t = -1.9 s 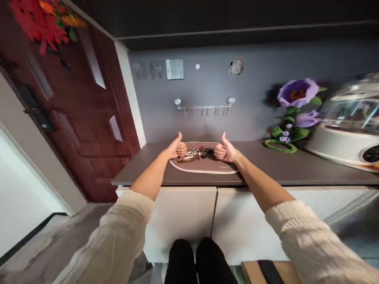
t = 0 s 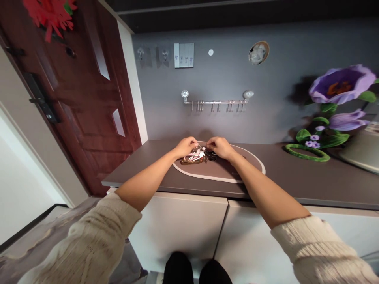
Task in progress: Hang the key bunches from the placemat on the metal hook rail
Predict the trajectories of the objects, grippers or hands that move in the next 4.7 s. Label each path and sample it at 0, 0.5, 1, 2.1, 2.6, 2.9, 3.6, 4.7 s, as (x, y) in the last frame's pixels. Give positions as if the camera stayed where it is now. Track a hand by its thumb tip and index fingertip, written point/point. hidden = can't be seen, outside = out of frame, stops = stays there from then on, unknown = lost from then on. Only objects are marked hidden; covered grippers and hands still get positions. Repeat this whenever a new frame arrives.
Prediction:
key bunch with pink loop strap: (195, 155) (193, 151) (192, 147) (198, 141) (203, 144) (198, 143) (195, 140) (190, 121)
left hand: (198, 144)/(198, 146) (195, 137)/(195, 139) (193, 130)/(193, 133) (192, 128)/(191, 130) (198, 131)/(198, 130) (200, 134)/(200, 135) (190, 125)/(194, 131) (179, 126)/(182, 132)
right hand: (209, 146)/(206, 148) (208, 145)/(206, 146) (203, 139)/(201, 140) (206, 130)/(206, 133) (207, 129)/(207, 132) (204, 132)/(204, 134) (200, 130)/(202, 132) (194, 115)/(193, 114)

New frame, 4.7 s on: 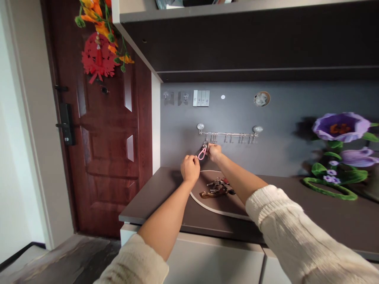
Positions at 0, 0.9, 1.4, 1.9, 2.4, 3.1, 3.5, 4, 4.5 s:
key bunch with brown strap: (210, 193) (210, 193) (210, 193) (210, 192) (211, 186) (220, 174) (223, 173) (226, 174) (227, 174)
left hand: (196, 156)/(198, 162) (213, 171)/(214, 172) (224, 188)/(226, 188) (217, 185)/(219, 186) (215, 173)/(218, 174) (219, 164)/(221, 165) (222, 163)/(223, 163) (223, 163)/(225, 163) (225, 163)/(227, 161)
right hand: (207, 145)/(207, 144) (220, 159)/(219, 158) (230, 174)/(226, 171) (228, 174)/(223, 171) (228, 172)/(223, 169) (227, 169)/(224, 167) (227, 167)/(224, 170) (228, 170)/(224, 171) (232, 165)/(229, 166)

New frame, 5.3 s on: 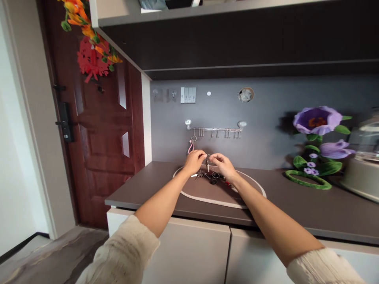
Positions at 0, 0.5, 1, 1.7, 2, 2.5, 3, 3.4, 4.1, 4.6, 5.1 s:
key bunch with brown strap: (207, 161) (200, 149) (196, 141) (196, 142) (196, 142) stops
key bunch with bright silver keys: (197, 175) (197, 175) (197, 175) (197, 175) (197, 175) (197, 175) (197, 175) (197, 175) (200, 170) (204, 167) (209, 160)
left hand: (206, 155)/(207, 158) (199, 150)/(200, 147) (189, 148)/(188, 145) (188, 147)/(187, 145) (187, 147)/(187, 145) (194, 153)/(193, 153) (201, 167)/(199, 169) (201, 171)/(200, 173) (201, 164)/(201, 166) (204, 159)/(204, 160) (209, 155)/(208, 156)
right hand: (211, 157)/(210, 159) (202, 145)/(204, 148) (201, 136)/(200, 137) (201, 136)/(200, 136) (201, 138)/(200, 139) (204, 142)/(204, 141) (211, 165)/(209, 161) (209, 169)/(205, 167) (207, 166)/(205, 167) (207, 161)/(206, 162) (211, 157)/(210, 159)

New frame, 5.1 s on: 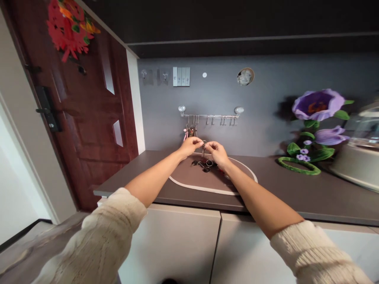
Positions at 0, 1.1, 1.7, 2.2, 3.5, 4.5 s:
key bunch with bright silver keys: (204, 148) (200, 127) (196, 128) stops
left hand: (204, 143)/(203, 144) (192, 141)/(191, 144) (190, 140)/(190, 143) (190, 140)/(190, 143) (196, 157)/(199, 157) (194, 157)/(195, 158)
right hand: (205, 144)/(205, 147) (202, 125)/(201, 123) (198, 126)/(197, 123) (196, 125)/(196, 123) (206, 147)/(205, 145) (205, 157)/(200, 154)

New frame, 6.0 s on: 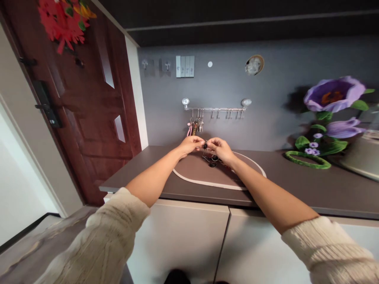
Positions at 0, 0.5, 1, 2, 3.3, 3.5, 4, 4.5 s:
small bunch of black-headed keys: (205, 148) (209, 133) (205, 120) (205, 124) stops
small ring of silver keys: hidden (206, 158) (206, 158) (206, 158) (206, 158) (205, 157) (203, 146) (205, 148)
left hand: (205, 142)/(205, 143) (200, 141)/(201, 143) (198, 141)/(199, 143) (198, 141)/(199, 144) (202, 158)/(206, 158) (202, 156)/(205, 157) (202, 147)/(202, 148) (203, 146)/(203, 144)
right hand: (207, 143)/(208, 144) (211, 129)/(213, 130) (207, 119)/(207, 117) (208, 123)/(206, 122) (213, 152)/(209, 151) (213, 151)/(209, 151) (211, 150)/(209, 147) (208, 149)/(207, 148)

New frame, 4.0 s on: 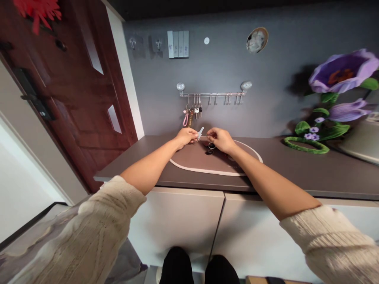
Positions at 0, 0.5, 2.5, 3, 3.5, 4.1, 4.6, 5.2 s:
small ring of silver keys: (200, 133) (202, 136) (211, 106) (210, 110) stops
left hand: (199, 135)/(199, 136) (200, 133)/(200, 131) (203, 135)/(205, 140) (202, 135)/(204, 139) (205, 138)/(207, 139) (209, 147)/(211, 147) (210, 150)/(211, 152) (209, 139)/(207, 140)
right hand: (209, 137)/(206, 135) (205, 136)/(204, 135) (213, 103)/(211, 103) (212, 106)/(210, 107) (216, 111)/(213, 110) (219, 131)/(216, 128) (217, 141)/(213, 139) (215, 140)/(212, 137)

